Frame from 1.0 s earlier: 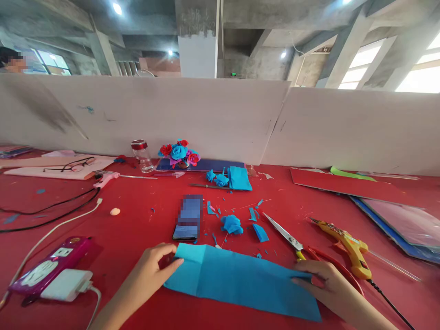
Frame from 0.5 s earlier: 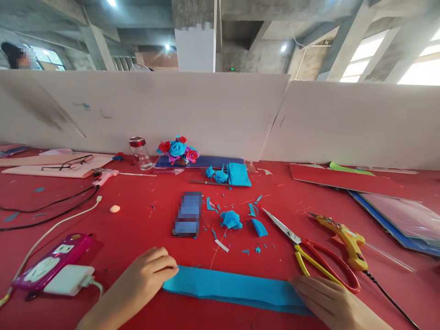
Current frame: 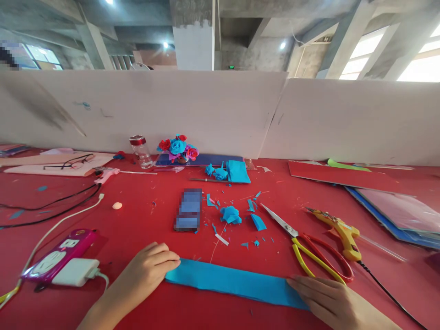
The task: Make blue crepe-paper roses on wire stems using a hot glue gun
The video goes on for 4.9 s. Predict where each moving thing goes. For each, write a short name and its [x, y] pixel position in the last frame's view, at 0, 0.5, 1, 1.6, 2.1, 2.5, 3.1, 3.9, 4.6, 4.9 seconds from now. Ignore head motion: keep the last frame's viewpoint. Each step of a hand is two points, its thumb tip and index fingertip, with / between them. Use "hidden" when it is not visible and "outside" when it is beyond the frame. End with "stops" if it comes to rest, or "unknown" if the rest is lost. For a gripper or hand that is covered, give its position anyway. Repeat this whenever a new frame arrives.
blue crepe-paper strip: [236, 282] [238, 283] [239, 282] [244, 280] [251, 246] [252, 243] stops
left hand: [168, 258]/[181, 267] [155, 264]/[180, 262] [220, 297]/[235, 275] [229, 299]/[236, 260] [244, 211]/[250, 217] [251, 216]/[255, 224] [246, 208]/[248, 217] [256, 221]/[258, 215] [263, 227]/[262, 229] [266, 240]/[263, 235]
right hand: [309, 300]/[285, 288] [321, 315]/[296, 300] [300, 309]/[287, 316] [235, 273]/[240, 276] [251, 208]/[251, 215] [252, 204]/[252, 214] [250, 208]/[251, 215] [253, 206]/[259, 209] [254, 204]/[252, 211] [256, 204]/[254, 209]

